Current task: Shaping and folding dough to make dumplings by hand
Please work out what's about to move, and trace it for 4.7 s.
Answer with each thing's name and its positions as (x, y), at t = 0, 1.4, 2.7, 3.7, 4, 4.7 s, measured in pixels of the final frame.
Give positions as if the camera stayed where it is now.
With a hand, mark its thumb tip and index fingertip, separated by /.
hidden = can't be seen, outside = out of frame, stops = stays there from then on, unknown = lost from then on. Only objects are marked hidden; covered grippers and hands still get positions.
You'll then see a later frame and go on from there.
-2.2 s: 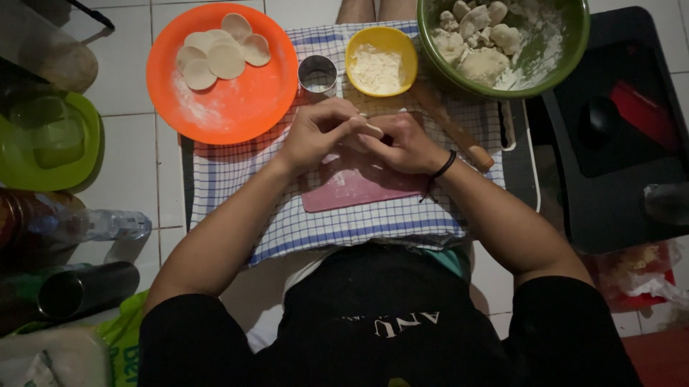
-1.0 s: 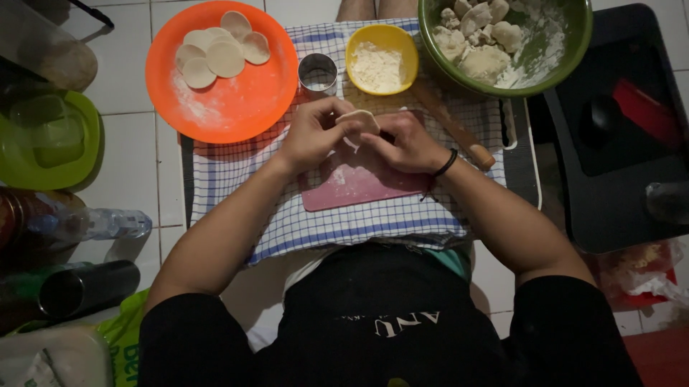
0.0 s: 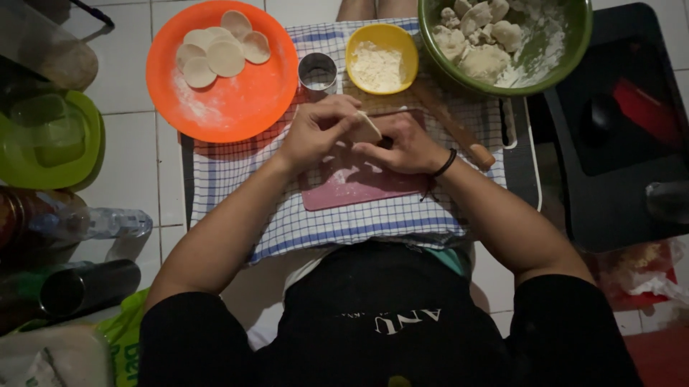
round dough wrapper: (366, 127) (364, 115) (367, 113) (371, 115) stops
right hand: (357, 147)/(373, 154) (366, 131)/(384, 150) (361, 130)/(378, 143) (370, 131)/(389, 142) (367, 125)/(385, 135) (369, 135)/(380, 120)

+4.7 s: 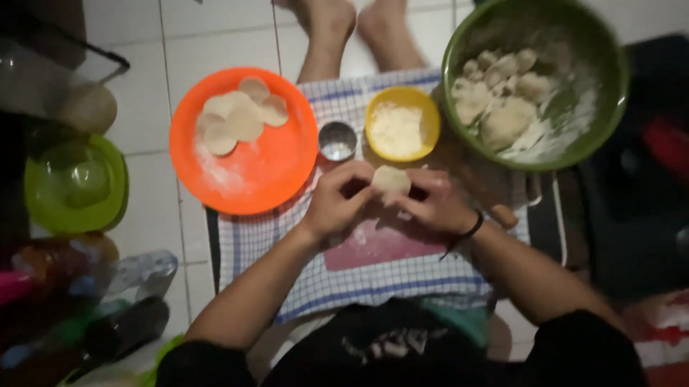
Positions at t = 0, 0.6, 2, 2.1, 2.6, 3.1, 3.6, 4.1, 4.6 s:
round dough wrapper: (391, 183) (382, 183) (382, 203) (381, 204) (379, 197) (387, 204) (387, 197) (374, 196) (370, 201)
left hand: (383, 193)/(377, 187) (382, 191)/(380, 181) (376, 193)/(378, 198) (372, 192)/(376, 198) (363, 185)/(367, 188) (376, 195)/(381, 201) (378, 186)/(380, 197) (367, 189)/(372, 190) (365, 197)/(366, 201)
right hand: (386, 203)/(397, 186) (385, 193)/(388, 182) (386, 209)/(387, 202) (386, 212)/(387, 206) (387, 209)/(386, 200) (389, 211)/(390, 204) (388, 205)/(388, 193) (376, 198)/(377, 189) (370, 206)/(374, 188)

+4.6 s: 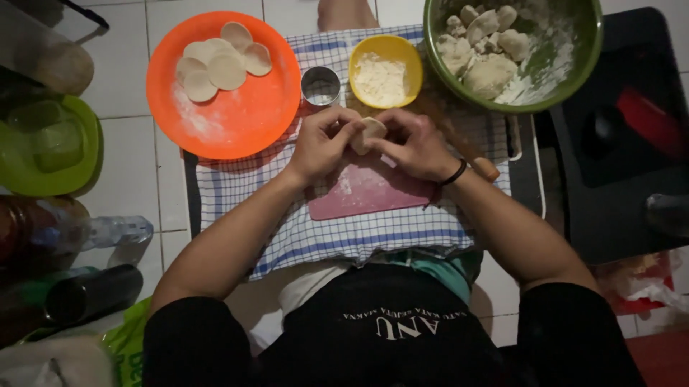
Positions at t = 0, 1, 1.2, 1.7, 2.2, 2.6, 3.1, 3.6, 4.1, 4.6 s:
left hand: (364, 125)/(365, 130) (366, 129)/(367, 125) (362, 125)/(363, 126) (356, 124)/(351, 103) (370, 137)/(365, 109) (369, 138)/(365, 111) (375, 154)/(373, 109) (366, 133)/(367, 125) (379, 152)/(379, 118) (372, 144)/(369, 134)
right hand: (367, 145)/(371, 128) (375, 137)/(376, 134) (376, 138)/(375, 130) (364, 149)/(366, 109) (364, 151)/(362, 111) (365, 146)/(359, 124) (380, 135)/(375, 147) (384, 133)/(370, 141) (381, 130)/(374, 115) (378, 131)/(378, 114)

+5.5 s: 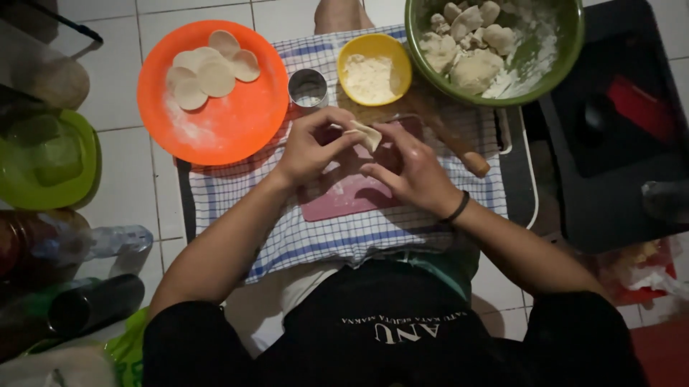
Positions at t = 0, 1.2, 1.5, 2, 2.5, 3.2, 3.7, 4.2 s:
round dough wrapper: (365, 135) (350, 129) (356, 133) (359, 140) stops
left hand: (363, 138)/(355, 131) (361, 133)/(346, 113) (364, 140)/(361, 130) (356, 138)/(353, 140) (355, 136)/(354, 137) (352, 141)/(354, 131) (355, 144)/(351, 144) (359, 144)/(357, 135)
right hand: (360, 171)/(370, 122) (356, 141)/(353, 131) (359, 144)/(359, 141) (358, 146)/(357, 143) (357, 140)/(356, 142) (354, 149)/(363, 157) (355, 156)/(363, 161) (354, 155)/(363, 161)

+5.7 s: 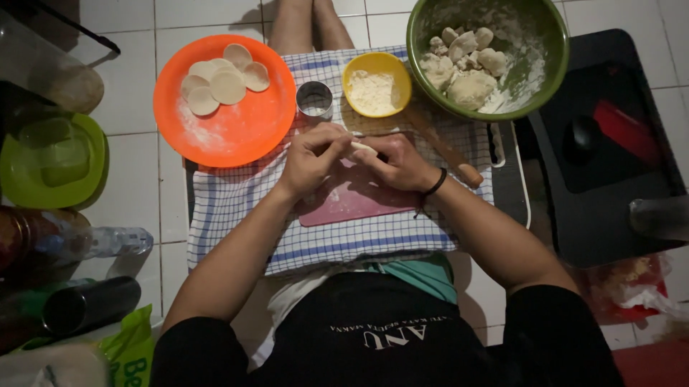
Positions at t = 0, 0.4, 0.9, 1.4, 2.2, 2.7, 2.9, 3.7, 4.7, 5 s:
left hand: (351, 141)/(353, 149) (360, 152)/(356, 148) (359, 156)/(353, 152) (360, 153)/(359, 141) (358, 147)/(359, 142) (355, 152)/(352, 119) (355, 151)/(354, 122) (333, 127)/(340, 110) (354, 147)/(354, 150) (361, 152)/(359, 144)
right hand: (358, 154)/(366, 167) (358, 157)/(357, 160) (359, 163)/(354, 158) (360, 160)/(365, 164) (364, 148)/(360, 152) (364, 147)/(354, 150) (366, 151)/(353, 153) (363, 156)/(353, 157) (355, 164)/(369, 169) (356, 164)/(365, 170)

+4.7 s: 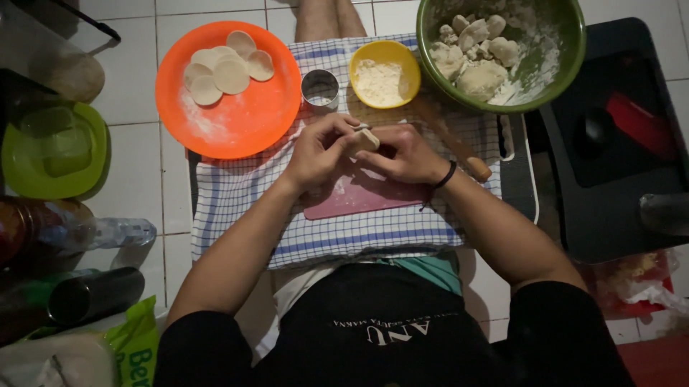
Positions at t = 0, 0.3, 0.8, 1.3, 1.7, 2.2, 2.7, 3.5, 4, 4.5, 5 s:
left hand: (358, 138)/(358, 141) (365, 143)/(363, 135) (357, 134)/(355, 130) (355, 133)/(359, 130) (356, 136)/(360, 133) (362, 134)/(358, 136) (366, 142)/(358, 145) (352, 126)/(358, 125) (369, 147)/(363, 142) (371, 158)/(378, 138) (373, 146)/(375, 140)
right hand: (359, 155)/(374, 160) (361, 156)/(370, 161) (355, 158)/(369, 160) (362, 147)/(373, 162) (363, 145)/(379, 160) (359, 158)/(373, 162) (360, 147)/(365, 159) (361, 160)/(374, 157) (360, 163)/(370, 142) (359, 156)/(378, 147) (365, 154)/(382, 153)

